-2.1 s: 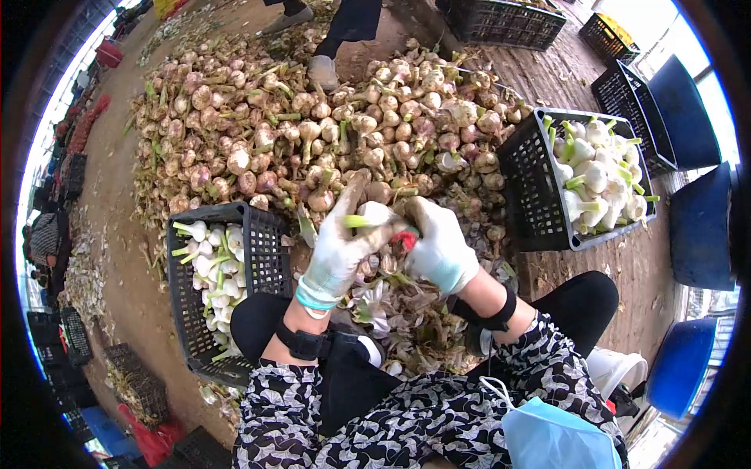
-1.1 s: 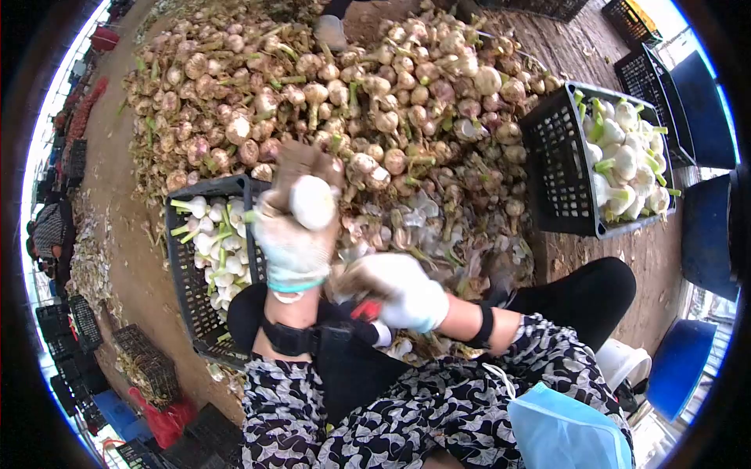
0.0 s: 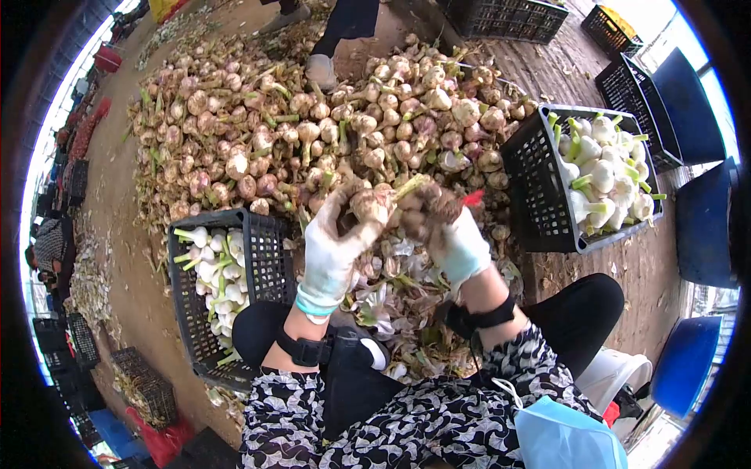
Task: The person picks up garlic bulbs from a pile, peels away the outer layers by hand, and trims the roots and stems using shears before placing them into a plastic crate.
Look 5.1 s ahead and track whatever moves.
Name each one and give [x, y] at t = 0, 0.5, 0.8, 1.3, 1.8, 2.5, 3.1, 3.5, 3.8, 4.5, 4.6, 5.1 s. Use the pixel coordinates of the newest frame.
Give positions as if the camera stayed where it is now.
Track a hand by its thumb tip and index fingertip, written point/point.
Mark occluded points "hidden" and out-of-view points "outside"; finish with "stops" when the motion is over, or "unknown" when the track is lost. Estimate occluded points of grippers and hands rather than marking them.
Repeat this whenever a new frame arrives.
small red-handled cutting tool: [468, 200] [423, 209] [432, 210] [425, 209] [446, 225] [439, 230] [422, 234] [410, 253] [411, 256] [459, 211] [431, 226] [403, 262]
garlic bulb with green stem: [373, 204] [367, 214] [375, 221] [376, 222] [382, 230] [377, 232] [383, 236] [364, 238] [354, 231] hidden hidden hidden
left hand: [376, 219]/[367, 189] [385, 230]/[357, 191] [397, 244]/[370, 194] [395, 230]/[369, 193] [373, 222]/[382, 202] [385, 248]/[373, 202] [396, 251]/[380, 206] [342, 213]/[361, 195] [328, 217]/[344, 195] [225, 234]/[189, 219] [274, 221]/[238, 197] [375, 226]/[374, 220]
right hand: [426, 194]/[415, 180] [392, 216]/[387, 201] [390, 210]/[389, 213] [409, 220]/[400, 207] [413, 228]/[406, 213] [422, 244]/[419, 235] [415, 234]/[425, 224] [402, 232]/[407, 226] [378, 242]/[391, 218] [455, 220]/[460, 215] [439, 233]/[442, 226] [390, 245]/[382, 197]

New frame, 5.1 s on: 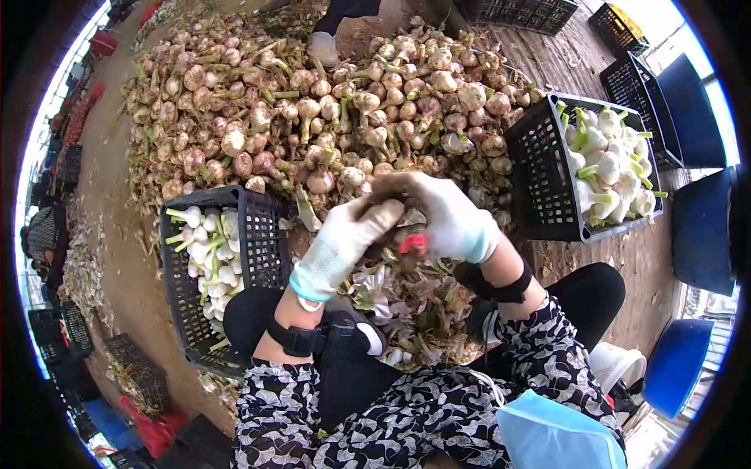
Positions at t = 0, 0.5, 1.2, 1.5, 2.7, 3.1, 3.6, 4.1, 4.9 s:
small red-handled cutting tool: [412, 243] [447, 193] [452, 190] [440, 172] [483, 168] [445, 201] [470, 192] [437, 221] [422, 225]
garlic bulb with green stem: [387, 220] [365, 191] [378, 196] [389, 203] [388, 222] [397, 218] [395, 214] [388, 209] [377, 209]
left hand: [384, 203]/[380, 198] [386, 204]/[360, 167] [401, 226]/[373, 175] [403, 226]/[394, 178] [402, 239]/[390, 192] [411, 245]/[396, 188] [404, 232]/[389, 188] [401, 226]/[377, 173] [373, 199]/[375, 165]
right hand: [398, 224]/[391, 173] [393, 197]/[386, 181] [435, 209]/[408, 194] [422, 204]/[411, 188] [458, 181]/[447, 179] [419, 206]/[422, 200] [438, 195]/[431, 189] [405, 219]/[419, 206] [398, 216]/[408, 200]

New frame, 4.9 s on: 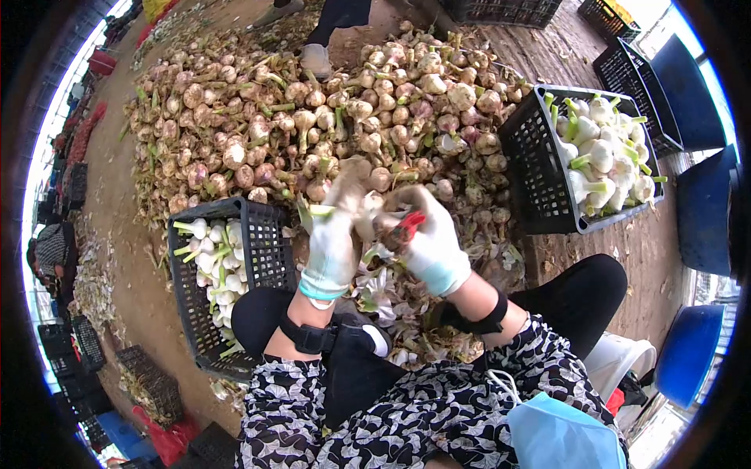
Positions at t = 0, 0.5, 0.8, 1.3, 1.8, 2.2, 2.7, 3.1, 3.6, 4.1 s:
small red-handled cutting tool: [410, 224] [417, 218] [426, 220] [395, 308] [431, 222] [429, 224] [439, 201] [438, 179] [444, 180] [429, 200]
garlic bulb with green stem: [365, 211] [326, 227] hidden hidden hidden hidden hidden hidden hidden hidden
garlic bulb with purple streaks: hidden hidden hidden hidden [422, 230] [381, 198] [379, 203] [386, 206] [384, 203] [378, 207]
left hand: [360, 201]/[362, 169] [305, 187]/[324, 174] [195, 226]/[165, 223] [306, 202]/[294, 182] [337, 197]/[335, 180] [360, 192]/[387, 187] [391, 228]/[372, 184] [398, 222]/[375, 176] [380, 200]/[380, 177] [375, 199]/[383, 187]
right hand: [385, 216]/[395, 201] [421, 221]/[410, 209] [428, 227]/[429, 219] [407, 307]/[408, 295] [422, 228]/[422, 217] [404, 216]/[410, 186] [405, 190]/[403, 184] [415, 196]/[410, 193] [410, 197]/[402, 198] [415, 200]/[402, 192]

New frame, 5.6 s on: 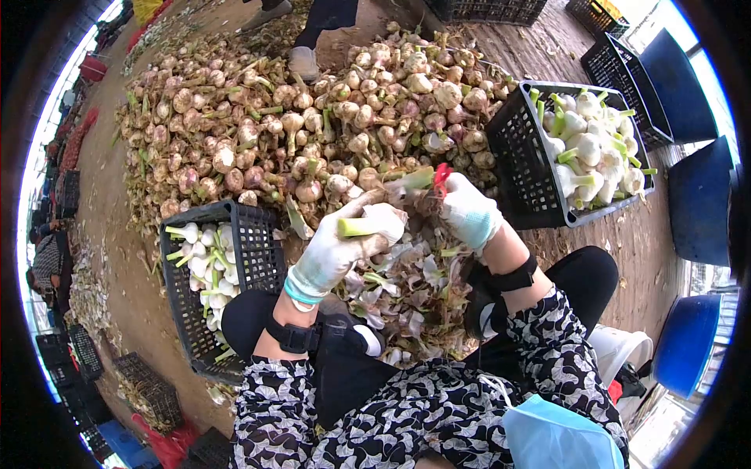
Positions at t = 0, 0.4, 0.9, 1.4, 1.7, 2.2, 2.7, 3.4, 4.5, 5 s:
small red-handled cutting tool: [441, 178] [422, 208] [427, 190] [431, 191] [434, 189] [404, 231] [389, 241] [462, 198] [432, 192] [402, 207]
garlic bulb with purple streaks: [381, 224] [379, 217] [342, 215] [348, 231] [350, 234] [356, 235] [336, 221] hidden hidden hidden
garlic bulb with green stem: hidden hidden hidden hidden hidden hidden hidden [438, 188] [376, 201] [365, 206]
left hand: [388, 243]/[382, 198] [375, 230]/[376, 195] [332, 194]/[345, 175] [327, 196]/[344, 172] [325, 202]/[342, 173] [341, 215]/[351, 181] [295, 189]/[322, 173] [333, 193]/[326, 175] [390, 223]/[365, 181] [347, 194]/[367, 195]
right hand: [412, 197]/[401, 194] [403, 209]/[401, 199] [397, 199]/[385, 183] [379, 199]/[378, 197] [398, 213]/[382, 209] [374, 227]/[382, 222] [369, 241]/[369, 209] [454, 212]/[451, 212] [409, 216]/[396, 200] [404, 213]/[391, 195]

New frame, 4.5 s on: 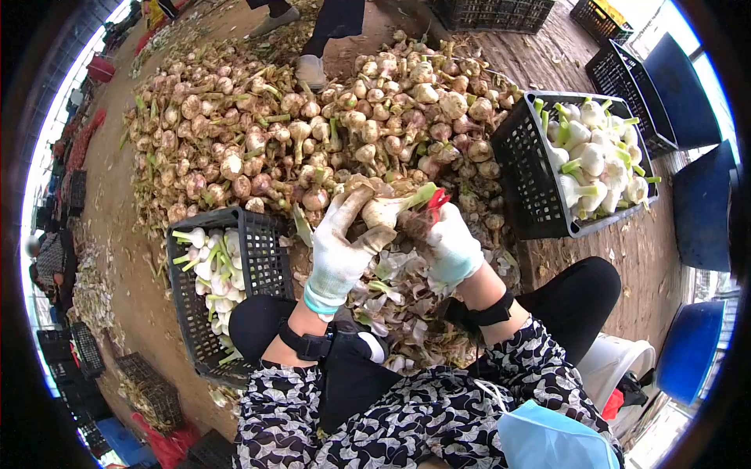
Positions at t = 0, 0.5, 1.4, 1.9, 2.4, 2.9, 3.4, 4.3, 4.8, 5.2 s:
small red-handled cutting tool: [437, 203] [407, 218] [431, 234] [436, 203] [410, 244] [436, 217] [392, 244] [425, 211] [427, 196] [425, 193]
garlic bulb with green stem: [381, 212] [370, 217] [379, 226] [388, 235] [384, 229] [354, 232] [346, 234] hidden hidden hidden
garlic bulb with green stem: hidden hidden hidden hidden hidden hidden hidden [404, 186] [369, 209] [368, 211]
left hand: [394, 234]/[370, 192] [353, 205]/[373, 205] [390, 243]/[383, 199] [387, 253]/[390, 208] [391, 242]/[385, 198] [327, 202]/[347, 182] [326, 216]/[341, 175] [349, 198]/[357, 194] [379, 225]/[360, 182] [382, 231]/[360, 180]
right hand: [413, 226]/[400, 210] [408, 223]/[396, 205] [440, 233]/[430, 225] [416, 213]/[420, 215] [408, 236]/[411, 223] [410, 231]/[409, 222] [387, 245]/[379, 220] [418, 211]/[415, 198] [392, 195]/[394, 182] [401, 212]/[394, 194]

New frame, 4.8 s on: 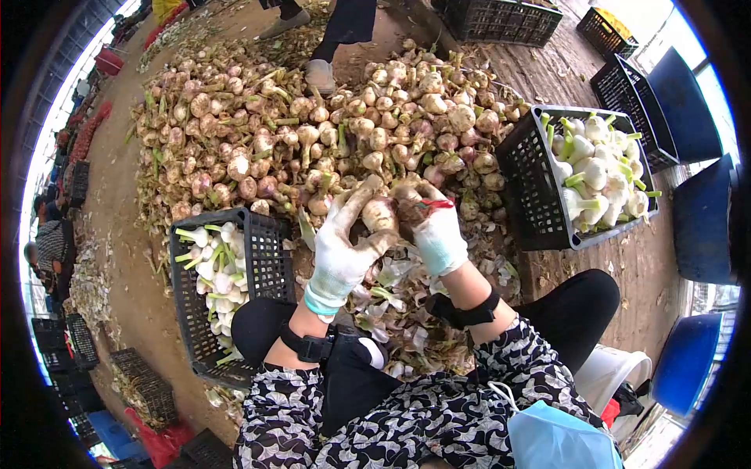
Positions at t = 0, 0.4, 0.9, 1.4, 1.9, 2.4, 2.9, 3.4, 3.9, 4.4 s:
small red-handled cutting tool: [435, 205] [435, 203] [454, 202] [422, 219] [447, 220] [456, 216] [458, 209] [475, 209] [449, 223] [384, 285]
garlic bulb with green stem: [379, 216] [378, 218] [382, 215] [379, 218] [388, 223] [391, 236] [405, 243] [400, 234] [370, 241] [350, 235]
left hand: [390, 232]/[372, 189] [392, 238]/[373, 187] [381, 214]/[371, 186] [368, 210]/[379, 201] [397, 230]/[391, 200] [403, 253]/[397, 211] [406, 259]/[401, 216] [398, 250]/[396, 197] [352, 214]/[363, 191] [325, 207]/[354, 186]
right hand: [402, 203]/[404, 191] [410, 220]/[403, 203] [412, 219]/[401, 205] [407, 221]/[402, 204] [438, 220]/[424, 208] [449, 225]/[440, 217] [431, 221]/[436, 216] [433, 220]/[425, 209] [398, 231]/[402, 215] [378, 292]/[368, 279]

